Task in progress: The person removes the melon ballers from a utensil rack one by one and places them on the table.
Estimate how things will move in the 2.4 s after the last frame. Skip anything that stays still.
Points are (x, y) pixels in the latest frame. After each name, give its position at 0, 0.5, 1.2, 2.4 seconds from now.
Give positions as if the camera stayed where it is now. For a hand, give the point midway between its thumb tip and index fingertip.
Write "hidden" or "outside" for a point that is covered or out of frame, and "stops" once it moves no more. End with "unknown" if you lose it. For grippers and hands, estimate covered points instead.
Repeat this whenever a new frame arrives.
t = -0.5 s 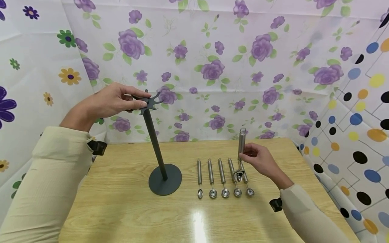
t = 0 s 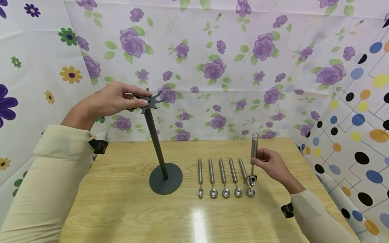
large steel melon baller: (253, 161) (261, 168) (262, 173) (258, 178)
right hand: (248, 157) (255, 162) (257, 165) (252, 169)

